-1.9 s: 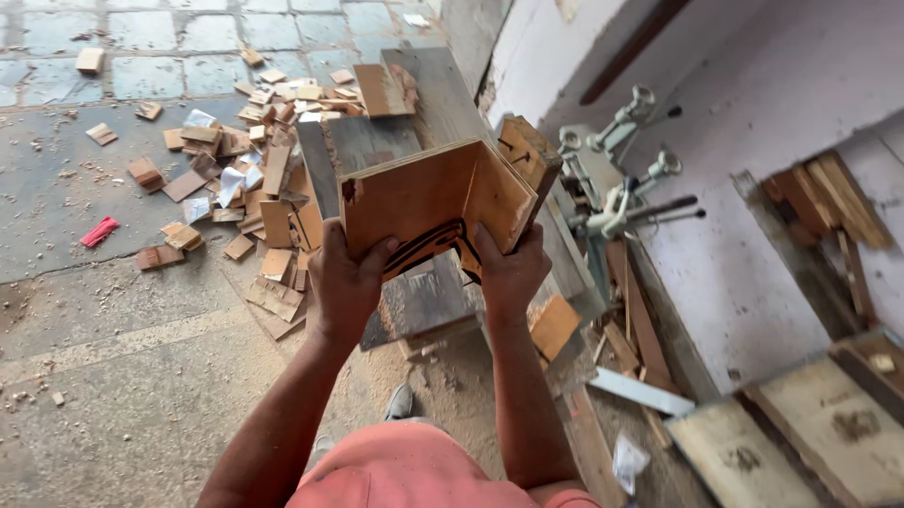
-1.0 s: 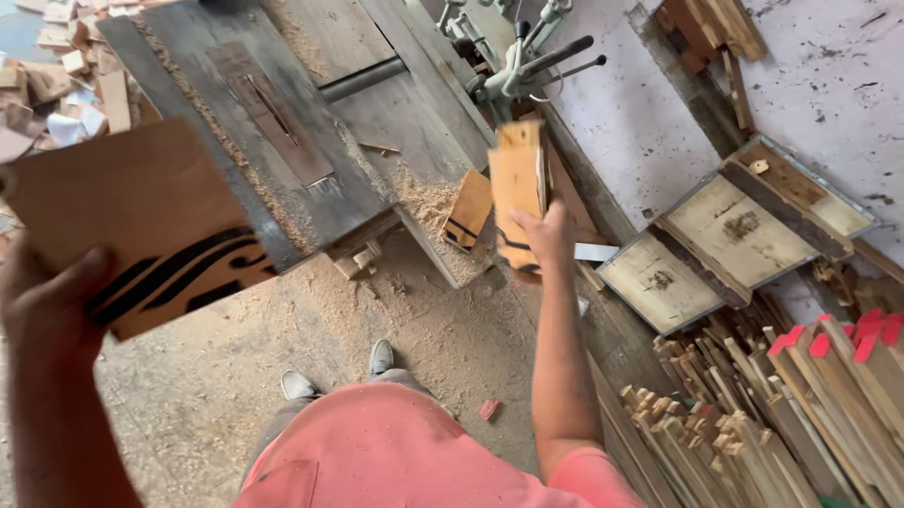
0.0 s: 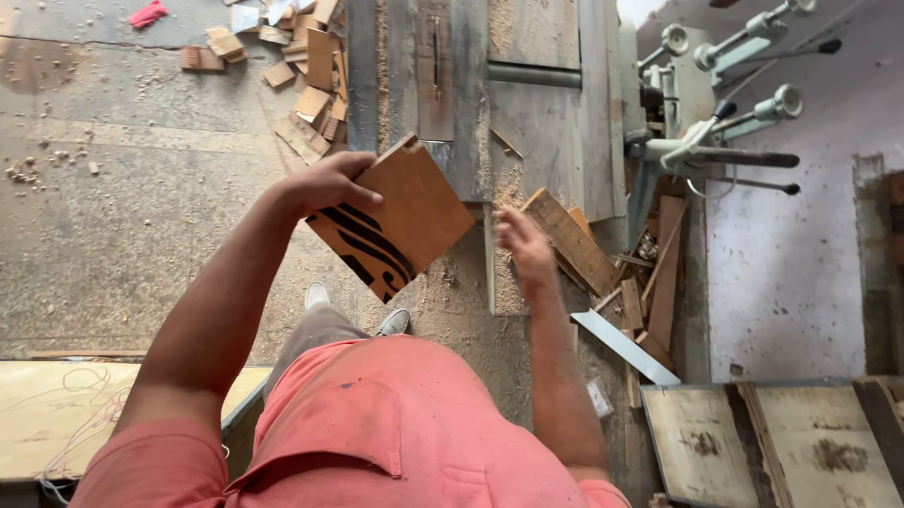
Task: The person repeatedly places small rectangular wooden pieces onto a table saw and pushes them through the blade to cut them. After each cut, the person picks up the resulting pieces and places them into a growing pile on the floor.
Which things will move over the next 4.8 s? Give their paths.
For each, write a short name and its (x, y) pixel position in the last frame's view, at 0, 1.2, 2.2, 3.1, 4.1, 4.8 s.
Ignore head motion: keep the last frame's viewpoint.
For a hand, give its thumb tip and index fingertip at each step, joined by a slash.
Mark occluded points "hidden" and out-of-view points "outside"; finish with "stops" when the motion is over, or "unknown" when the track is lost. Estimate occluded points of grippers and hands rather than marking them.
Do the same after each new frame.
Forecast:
plywood panel with black stripes: (391, 219) (432, 184) (422, 133) (381, 59) (356, 52) (363, 201)
small plain plywood piece: hidden hidden hidden (459, 84) (482, 79) (417, 194)
left hand: (381, 202)/(385, 181) (400, 228)/(400, 185) (396, 176)/(394, 134) (352, 93)/(369, 57) (316, 54)/(317, 54) (353, 180)/(357, 176)
right hand: (503, 227)/(500, 215) (468, 229)/(470, 205) (460, 175)/(462, 151) (471, 128)/(471, 103) (477, 71)/(486, 53) (417, 183)/(403, 163)

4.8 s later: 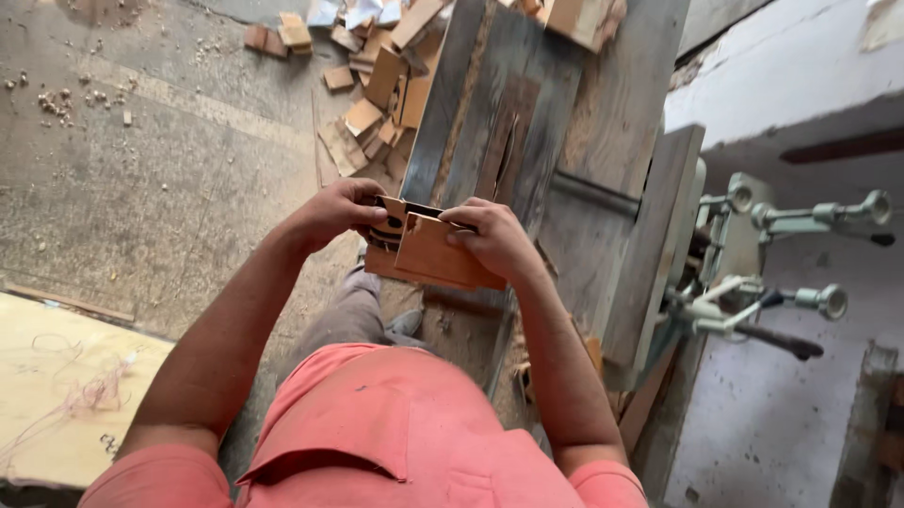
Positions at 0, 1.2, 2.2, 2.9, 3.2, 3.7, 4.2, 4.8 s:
plywood panel with black stripes: (388, 237) (444, 283) (450, 230) (457, 207) (461, 198) (461, 108) (451, 16) hidden
small plain plywood piece: (445, 253) (470, 264) (472, 211) (481, 188) (486, 180) (517, 146) (527, 139) (526, 157)
left hand: (385, 215)/(390, 210) (425, 291)/(442, 256) (427, 230)/(443, 201) (440, 207)/(453, 177) (445, 196)/(458, 168) (452, 133)/(468, 102) (432, 20)/outside (575, 21)/(577, 18)
right hand: (448, 243)/(440, 217) (489, 267)/(520, 252) (483, 245)/(490, 220) (492, 224)/(499, 198) (499, 213)/(504, 188) (517, 177)/(523, 149) (533, 162)/(538, 137) (521, 172)/(554, 138)

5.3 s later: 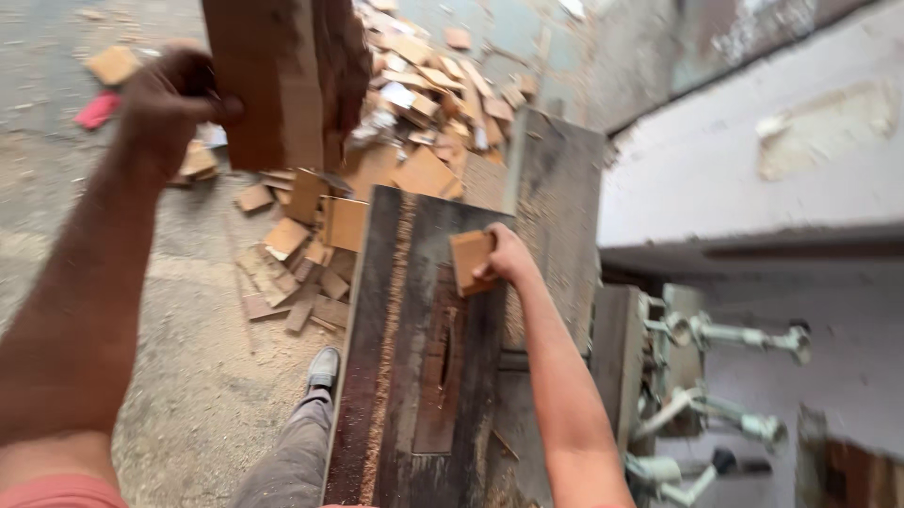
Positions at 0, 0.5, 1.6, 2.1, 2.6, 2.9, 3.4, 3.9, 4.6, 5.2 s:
wood slab with splintered edge: (287, 78) (255, 251) (398, 419) (400, 411) (411, 374) (416, 342) (427, 290) (389, 324) (429, 420) (435, 373)
small plain plywood piece: (475, 261) (470, 135) hidden hidden hidden hidden hidden hidden hidden hidden
left hand: (237, 106)/(237, 75) (210, 235)/(213, 214) (360, 435)/(366, 392) (354, 411)/(362, 364) (371, 373)/(371, 322) (373, 335)/(377, 288) (384, 286)/(390, 242) (371, 332)/(373, 284) (403, 424)/(409, 391) (408, 380)/(414, 339)
right hand: (477, 274)/(484, 233) (488, 154)/(533, 117) (428, 430)/(435, 401) (430, 413)/(444, 384) (438, 374)/(447, 344) (442, 339)/(449, 313) (455, 294)/(461, 269) (478, 230)/(485, 203) (444, 437)/(457, 409) (445, 380)/(455, 356)

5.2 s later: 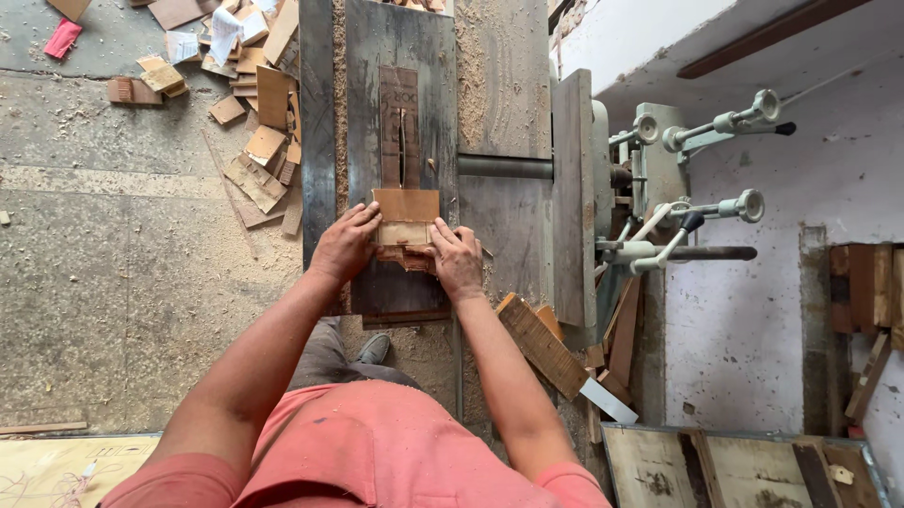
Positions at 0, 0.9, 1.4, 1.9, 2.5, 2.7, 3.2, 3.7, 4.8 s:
long wooden block with plywood facing: (542, 346) (542, 346) (542, 346) (542, 346) (539, 351) (542, 359) (402, 358) (371, 352) (377, 271)
wood slab with splintered edge: (405, 227) (403, 157) (401, 22) hidden hidden hidden hidden hidden hidden
left hand: (386, 247)/(384, 206) (381, 178)/(380, 138) outside (227, 229)/(217, 198) (185, 327)/(179, 283) (196, 346)/(198, 302) (343, 385)/(368, 311) (312, 337)/(313, 317) (331, 291)/(342, 228)
right hand: (424, 248)/(431, 225) (422, 176)/(428, 151) (428, 45)/(433, 14) (607, 302)/(628, 284) (546, 389)/(579, 347) (540, 409)/(575, 369) (445, 400)/(459, 339) (448, 326)/(430, 318) (429, 298)/(432, 246)

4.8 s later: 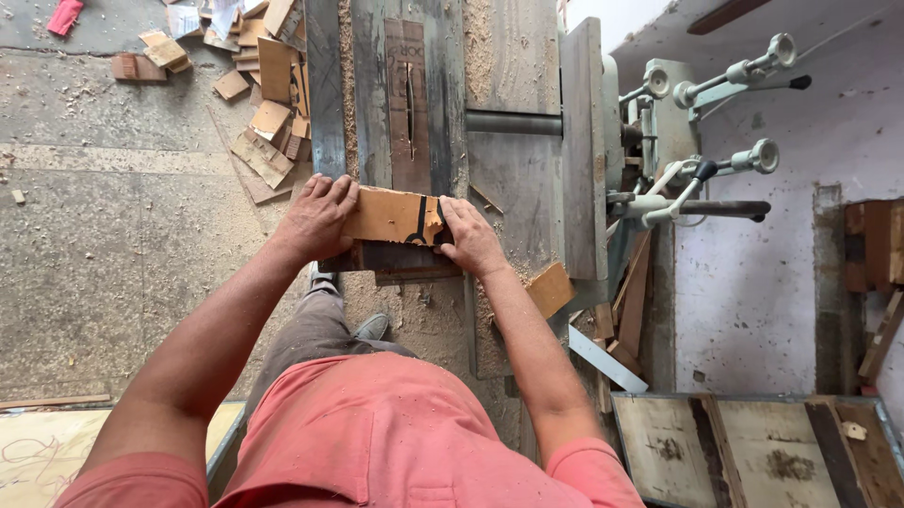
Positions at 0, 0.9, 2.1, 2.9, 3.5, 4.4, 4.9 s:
long wooden block with plywood facing: (391, 217) (393, 211) (386, 118) (398, 78) (393, 244) (346, 266) (342, 261)
left hand: (348, 239)/(356, 177) (353, 241)/(362, 174) (352, 147)/(360, 74) (354, 100)/(356, 75) (372, 236)/(362, 224) (306, 293)/(328, 250) (317, 283)/(316, 250)
right hand: (442, 248)/(444, 195) (437, 243)/(443, 188) (439, 154)/(437, 97) (469, 84)/(462, 47) (450, 260)/(450, 234) (515, 278)/(503, 260) (442, 183)/(454, 144)

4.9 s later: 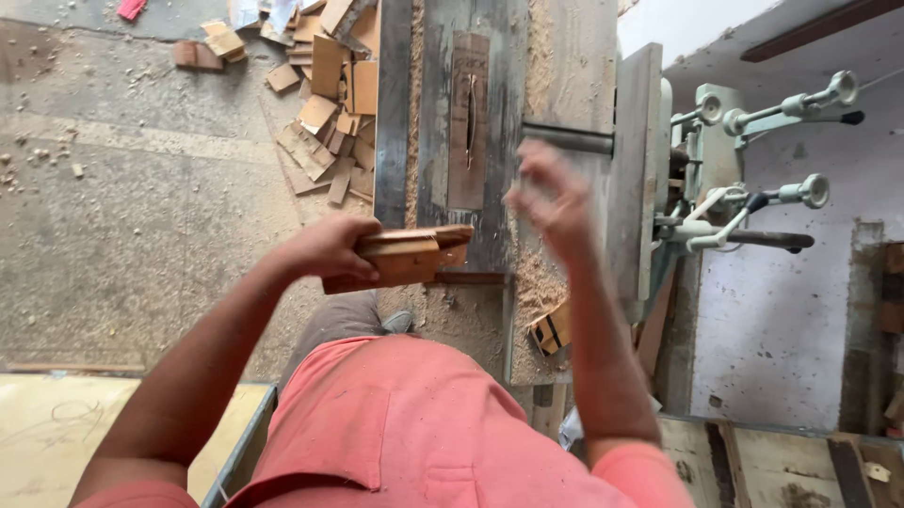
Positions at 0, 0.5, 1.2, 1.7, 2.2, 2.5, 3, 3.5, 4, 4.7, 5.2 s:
long wooden block with plywood facing: (394, 258) (447, 251) (452, 247) (456, 235) (458, 178) (458, 167) (463, 126) (480, 63) (463, 234) (415, 330) (296, 265)
left hand: (371, 278)/(371, 246) (427, 259)/(443, 245) (418, 278)/(424, 207) (421, 262)/(434, 197) (428, 206)/(437, 139) (427, 194)/(437, 127) (435, 150)/(443, 83) (443, 94)/(455, 35) (415, 215)/(430, 185) (384, 308)/(382, 296) (253, 240)/(277, 235)
right hand: (506, 194)/(520, 156) (471, 286)/(488, 247) (481, 276)/(492, 225) (479, 262)/(490, 206) (483, 206)/(490, 151) (483, 195)/(489, 140) (487, 154)/(493, 97) (501, 103)/(512, 41) (513, 256)/(489, 241) (440, 373)/(437, 340) (381, 337)/(389, 312)

